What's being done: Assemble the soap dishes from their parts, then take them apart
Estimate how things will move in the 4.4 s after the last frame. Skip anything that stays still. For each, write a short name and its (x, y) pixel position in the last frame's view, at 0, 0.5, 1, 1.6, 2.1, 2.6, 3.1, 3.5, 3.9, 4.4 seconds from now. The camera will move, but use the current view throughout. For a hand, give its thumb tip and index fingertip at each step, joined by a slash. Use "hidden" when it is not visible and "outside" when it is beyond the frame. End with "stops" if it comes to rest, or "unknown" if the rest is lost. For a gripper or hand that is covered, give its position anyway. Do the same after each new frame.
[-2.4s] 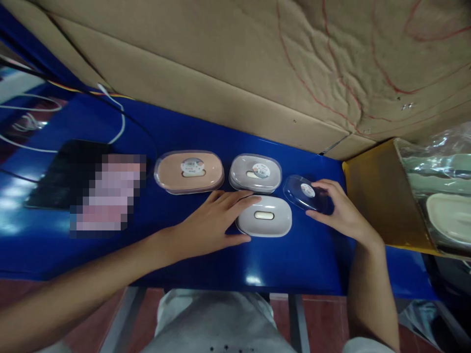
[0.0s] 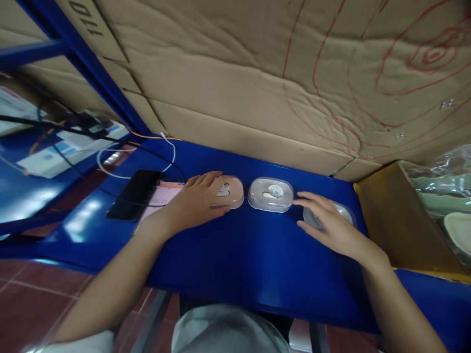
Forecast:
clear lid with sticker: (224, 190) (228, 185) (232, 178) stops
peach slotted soap tray: (224, 194) (225, 209) (226, 217) (230, 228) (234, 226) (228, 206) stops
clear lid with sticker: (272, 193) (272, 193) (272, 193) (272, 193) (272, 193) (272, 193) (272, 193) (272, 195) (280, 181) (279, 181)
grey slotted soap tray: (270, 196) (270, 196) (270, 196) (270, 196) (270, 196) (270, 196) (270, 196) (271, 200) (278, 212) (284, 230)
cream soap dish base: hidden hidden hidden hidden hidden hidden hidden hidden (279, 212) (289, 252)
left hand: (225, 205)/(229, 180) (231, 207)/(230, 179) (236, 191)/(236, 171) (228, 249)/(234, 225) (229, 245)/(235, 227) (230, 219)/(230, 206) (231, 221)/(237, 210) (258, 239)/(265, 226) (269, 235)/(278, 222) (280, 249)/(279, 243)
right hand: (301, 221)/(293, 203) (256, 216)/(247, 186) (242, 249)/(230, 236) (266, 240)/(253, 223) (267, 258)/(251, 239) (245, 285)/(241, 269) (252, 260)/(239, 246) (276, 212)/(269, 183) (279, 196)/(279, 172) (282, 195)/(277, 178)

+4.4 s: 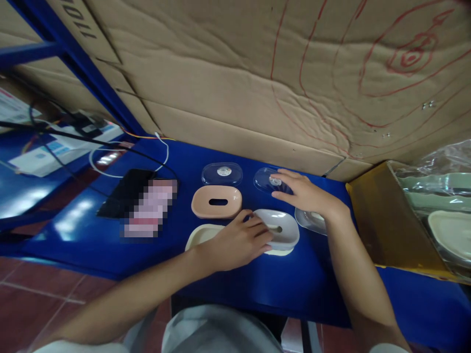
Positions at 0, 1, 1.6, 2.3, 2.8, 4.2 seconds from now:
grey slotted soap tray: (275, 229) (264, 198) stops
cream soap dish base: (278, 251) (273, 237) (270, 239) (270, 241) (268, 247) (268, 247)
clear lid with sticker: (312, 218) (312, 218) (315, 211) (320, 195) (310, 184) (312, 187)
grey slotted soap tray: (311, 221) (311, 221) (312, 215) (315, 233) (315, 233) (307, 210)
left hand: (270, 248)/(269, 242) (270, 254)/(268, 247) (264, 258)/(265, 258) (281, 264)/(288, 255) (255, 275)/(261, 264) (216, 263)/(226, 259)
right hand: (273, 194)/(269, 177) (274, 208)/(268, 211) (318, 229)/(309, 196) (315, 211)/(310, 178) (304, 197)/(299, 173) (311, 224)/(307, 215)

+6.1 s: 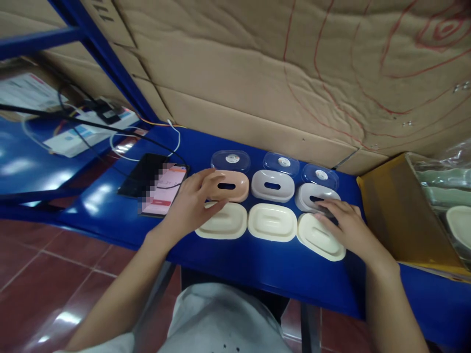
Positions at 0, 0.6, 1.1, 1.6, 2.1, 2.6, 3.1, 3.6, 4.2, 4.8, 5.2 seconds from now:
clear lid with sticker: (230, 161) (230, 161) (230, 161) (230, 161) (230, 161) (230, 161) (230, 161) (232, 162) (223, 209) stops
peach slotted soap tray: (227, 185) (226, 184) (221, 216) (221, 219) (222, 219) (224, 219) (224, 216) stops
left hand: (224, 198)/(224, 178) (229, 199)/(227, 172) (222, 233)/(223, 204) (223, 236)/(224, 208) (224, 237)/(222, 206) (226, 236)/(227, 209) (226, 231)/(227, 200) (235, 175)/(234, 150) (224, 228)/(223, 194) (223, 234)/(223, 198) (220, 231)/(220, 197)
right hand: (316, 216)/(314, 205) (312, 212)/(309, 204) (309, 216)/(306, 204) (307, 217)/(303, 206) (307, 218)/(301, 207) (307, 219)/(301, 207) (306, 220)/(301, 207) (302, 225)/(297, 216) (259, 239)/(249, 218) (239, 231)/(229, 214) (243, 226)/(230, 208)

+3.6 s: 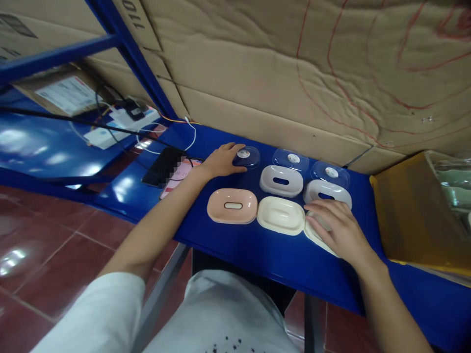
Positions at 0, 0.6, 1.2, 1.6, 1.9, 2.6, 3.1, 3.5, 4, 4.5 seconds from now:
clear lid with sticker: (243, 157) (234, 198) (232, 202) (233, 200) (232, 200) (240, 160) (236, 154) stops
peach slotted soap tray: (233, 206) (233, 206) (232, 206) (233, 204) (232, 203) (239, 165) (236, 157) stops
grey slotted soap tray: (281, 181) (281, 181) (281, 181) (281, 181) (281, 181) (279, 180) (281, 180) (290, 179) (278, 192) (277, 193)
cream soap dish base: (281, 216) (281, 216) (281, 216) (281, 216) (281, 216) (281, 216) (283, 211) (271, 192) (269, 182) (270, 184)
left hand: (245, 170)/(245, 145) (234, 217)/(234, 185) (233, 223)/(233, 189) (230, 220)/(231, 188) (228, 219)/(230, 193) (231, 172)/(237, 156) (276, 231)/(288, 201) (268, 213)/(276, 189) (269, 205)/(274, 178) (262, 204)/(273, 184)
right hand: (309, 219)/(305, 210) (266, 229)/(257, 209) (247, 221)/(239, 204) (251, 216)/(240, 199) (252, 216)/(240, 199) (282, 192)/(277, 174) (287, 192)/(284, 170) (292, 192)/(295, 168) (281, 207)/(278, 178) (280, 207)/(276, 182)

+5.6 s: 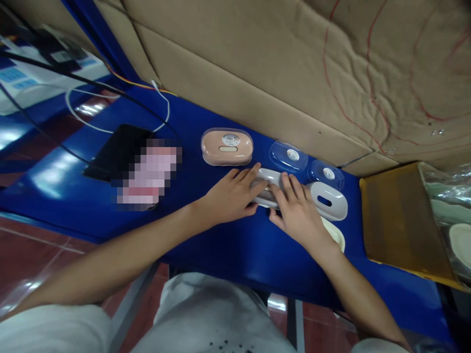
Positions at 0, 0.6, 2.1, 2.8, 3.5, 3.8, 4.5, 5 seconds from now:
clear lid with sticker: (288, 157) (288, 155) (271, 176) (271, 177) (279, 158) stops
grey slotted soap tray: (269, 188) (265, 181) (270, 181) (270, 181) (278, 162) stops
grey slotted soap tray: (327, 201) (327, 201) (327, 201) (327, 201) (327, 201) (327, 201) (323, 197) (303, 208)
cream soap dish base: (333, 234) (333, 234) (333, 234) (333, 234) (333, 234) (323, 235) (289, 216) (284, 222)
left hand: (254, 201)/(265, 182) (251, 193)/(254, 179) (257, 194)/(267, 154) (255, 192)/(265, 164) (239, 162)/(244, 141) (260, 190)/(269, 178) (266, 225)/(271, 218) (267, 224)/(281, 208)
right hand: (274, 206)/(269, 184) (291, 178)/(294, 157) (285, 195)/(278, 178) (283, 196)/(276, 179) (299, 178)/(295, 160) (314, 211)/(312, 213) (321, 210)/(320, 182) (300, 226)/(299, 189)

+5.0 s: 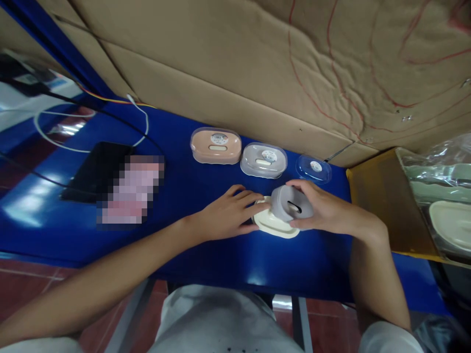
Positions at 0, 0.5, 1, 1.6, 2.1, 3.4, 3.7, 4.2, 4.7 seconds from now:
clear lid with sticker: (216, 144) (216, 144) (216, 144) (216, 144) (216, 144) (216, 144) (216, 144) (216, 144) (221, 164)
peach slotted soap tray: (216, 148) (216, 148) (216, 148) (216, 148) (216, 148) (216, 148) (216, 148) (216, 148) (221, 168)
clear lid with sticker: (313, 169) (313, 169) (313, 169) (313, 169) (313, 167) (267, 204) (266, 204) (295, 195) (305, 177)
grey slotted soap tray: (292, 205) (272, 212) (263, 205) (260, 201) (260, 205) (265, 207) (264, 207) (294, 199) (302, 181)
cream soap dish base: (274, 222) (274, 214) hidden hidden (260, 205) hidden hidden hidden hidden
left hand: (259, 226)/(271, 208) (257, 225)/(267, 203) (253, 219)/(262, 198) (252, 216)/(257, 196) (245, 217)/(258, 192) (254, 221)/(267, 184) (253, 220)/(267, 185) (238, 181)/(243, 155) (226, 176)/(227, 158)
right hand: (291, 223)/(286, 187) (270, 229)/(265, 198) (260, 222)/(259, 194) (258, 218)/(253, 189) (308, 177)/(313, 152) (273, 226)/(260, 188) (270, 225)/(259, 189) (301, 212)/(290, 183) (287, 185)/(284, 159)

